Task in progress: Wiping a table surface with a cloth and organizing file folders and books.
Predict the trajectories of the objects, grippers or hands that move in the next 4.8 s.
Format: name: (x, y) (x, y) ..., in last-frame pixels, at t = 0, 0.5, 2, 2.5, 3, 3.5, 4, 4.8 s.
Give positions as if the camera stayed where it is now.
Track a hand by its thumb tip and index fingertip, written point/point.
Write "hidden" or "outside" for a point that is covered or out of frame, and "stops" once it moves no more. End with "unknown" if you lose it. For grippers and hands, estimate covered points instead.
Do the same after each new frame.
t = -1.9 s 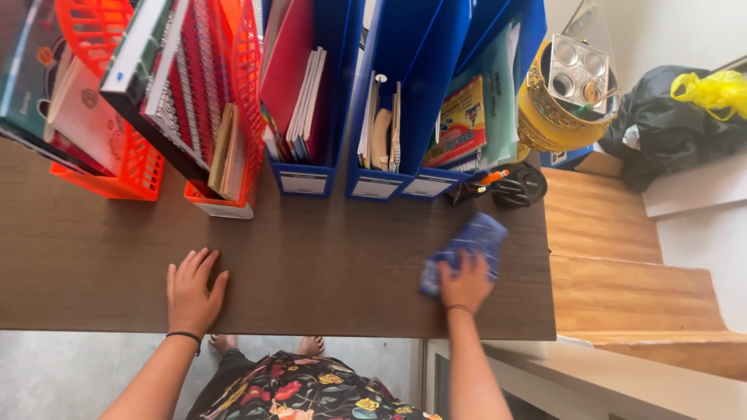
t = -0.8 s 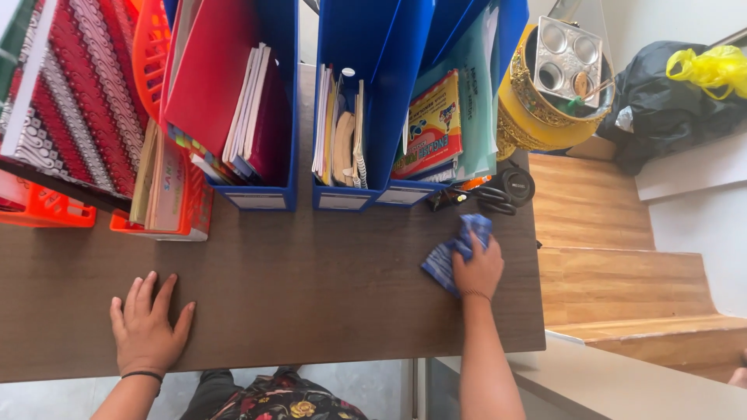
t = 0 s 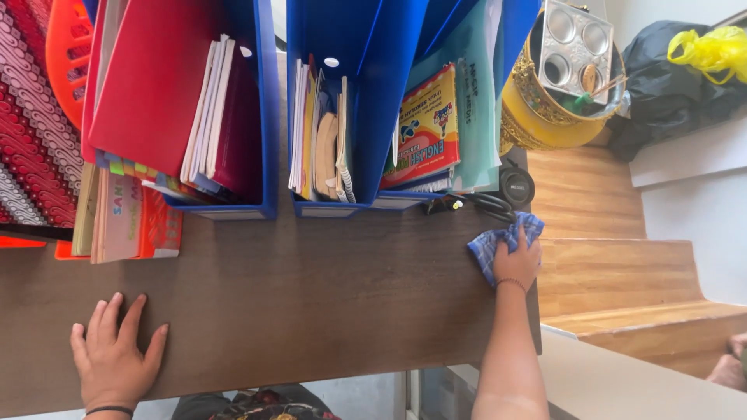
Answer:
blue plaid cloth: (504, 243) (496, 263) (504, 311) (211, 360) (116, 345) outside outside outside
left hand: (162, 329)/(138, 298) (160, 329)/(136, 298) (158, 328)/(135, 299) (204, 372)/(160, 321) (163, 345)/(145, 310) outside outside outside
right hand: (502, 240)/(520, 223) (497, 261)/(517, 243) (479, 300)/(506, 292) (224, 366)/(225, 314) (311, 343)/(316, 310) (301, 324)/(320, 294) (294, 316)/(312, 291) (303, 312)/(321, 285)

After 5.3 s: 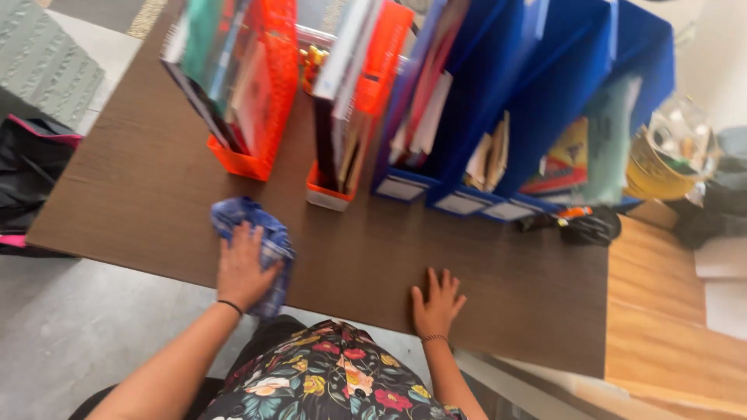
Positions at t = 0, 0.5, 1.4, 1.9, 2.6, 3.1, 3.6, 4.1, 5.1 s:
blue plaid cloth: (257, 247) (446, 286) (556, 334) (388, 287) (335, 264) (324, 277) (324, 277) (324, 277) (346, 267)
left hand: (281, 260)/(259, 226) (378, 289)/(377, 251) (313, 308)/(289, 260) (292, 300)/(285, 261) (263, 262)/(273, 236) (325, 171)/(285, 91) (336, 153)/(310, 89) (334, 164)/(307, 99) (323, 182)/(291, 122)
right hand: (413, 289)/(430, 269) (447, 303)/(456, 278) (550, 330)/(562, 336) (391, 299)/(397, 273) (338, 270)/(350, 247) (330, 178)/(349, 156) (336, 167)/(348, 143) (337, 171)/(350, 144) (324, 240)/(339, 216)

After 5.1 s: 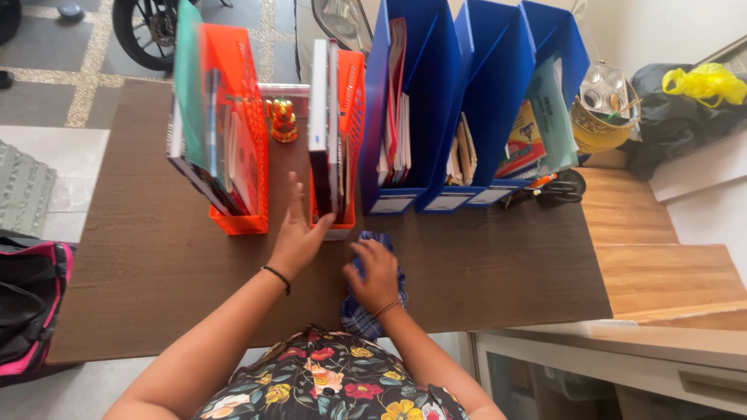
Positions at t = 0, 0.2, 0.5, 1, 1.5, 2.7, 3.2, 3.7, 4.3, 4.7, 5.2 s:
blue plaid cloth: (372, 286) (392, 281) (510, 270) (530, 251) (536, 237) (533, 249) (532, 265) (345, 288) (144, 214) (171, 127) (140, 110)
left hand: (333, 218)/(290, 173) (325, 242)/(285, 202) (332, 294)/(308, 258) (347, 297)/(329, 270) (349, 296)/(330, 268) (349, 295)/(331, 268) (347, 296)/(328, 270) (363, 318)/(364, 279) (190, 216)/(154, 193) (212, 139)/(192, 115) (183, 118)/(153, 99)
right hand: (344, 269)/(350, 242) (362, 295)/(366, 266) (485, 263)/(507, 247) (511, 246)/(522, 227) (523, 229)/(529, 211) (513, 242)/(530, 227) (508, 251)/(528, 239) (389, 265)/(390, 246) (372, 272)/(383, 247) stops

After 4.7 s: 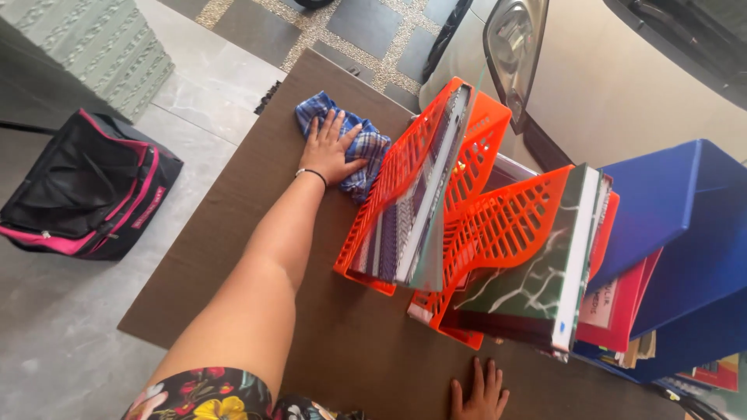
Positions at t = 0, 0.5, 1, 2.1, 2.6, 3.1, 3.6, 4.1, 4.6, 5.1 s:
blue plaid cloth: (344, 142) (323, 111) (273, 185) outside outside outside outside outside stops
orange file holder with green marbled book: (514, 257) (514, 257) (514, 257) (514, 257) (514, 257) (514, 257) (514, 257) (508, 263) (507, 254) (499, 246)
orange file holder with teal folder: (414, 187) (414, 187) (414, 187) (414, 187) (414, 187) (414, 187) (414, 187) (411, 198) (414, 197) (410, 214)
left hand: (367, 160)/(359, 124) (351, 124)/(330, 88) (300, 191)/(274, 155) outside/(418, 388) outside/(402, 389) outside/(401, 387) (358, 390)/(349, 349) (350, 288)/(344, 247) (371, 279)/(375, 227) (355, 296)/(371, 257)
right hand: (454, 380)/(478, 359) (456, 380)/(480, 358) (460, 383)/(483, 361) outside (544, 418)/(548, 403) outside/(551, 406) outside/(563, 408) (476, 356)/(492, 335) (466, 329)/(482, 312) (455, 329)/(464, 300)

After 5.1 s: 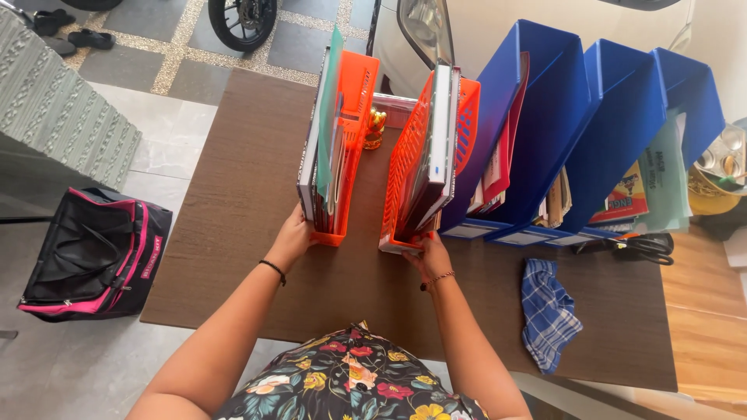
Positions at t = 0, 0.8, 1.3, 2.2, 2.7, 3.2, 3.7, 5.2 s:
blue plaid cloth: (547, 315) (547, 315) (547, 315) (553, 305) (602, 310) (634, 313) (620, 292) (569, 327)
orange file holder with green marbled book: (426, 163) (413, 174) (417, 166) stops
left hand: (313, 223)/(319, 194) (319, 228)/(325, 197) (321, 231)/(329, 205) (352, 282)/(340, 260) (436, 314)/(415, 279) (432, 334)/(415, 288) stops
right hand: (416, 243)/(420, 222) (405, 253)/(407, 230) (409, 242)/(412, 223) (539, 304)/(555, 285) (593, 302)/(607, 284) (625, 302)/(636, 292) (627, 273)/(636, 258) (562, 301)/(577, 288)

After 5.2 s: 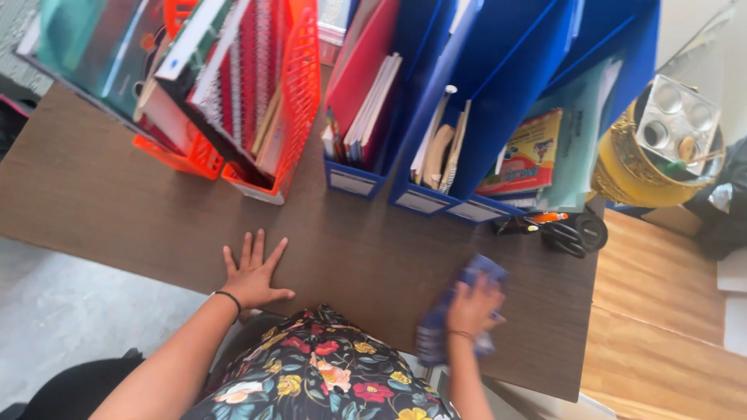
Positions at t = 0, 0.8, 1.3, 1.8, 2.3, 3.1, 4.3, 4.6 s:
blue plaid cloth: (462, 313) (94, 216) (94, 96) (126, 11) (78, 3) (27, 158) (526, 321) (468, 281)
left hand: (294, 296)/(285, 241) (157, 224)/(152, 194) (161, 113)/(151, 81) (185, 36)/(182, 8) (136, 14)/outside (97, 160)/(68, 128) (261, 258)/(261, 229) (268, 261)/(269, 233)
right hand: (463, 284)/(482, 272) (335, 255)/(354, 233) (334, 257)/(351, 235) unknown

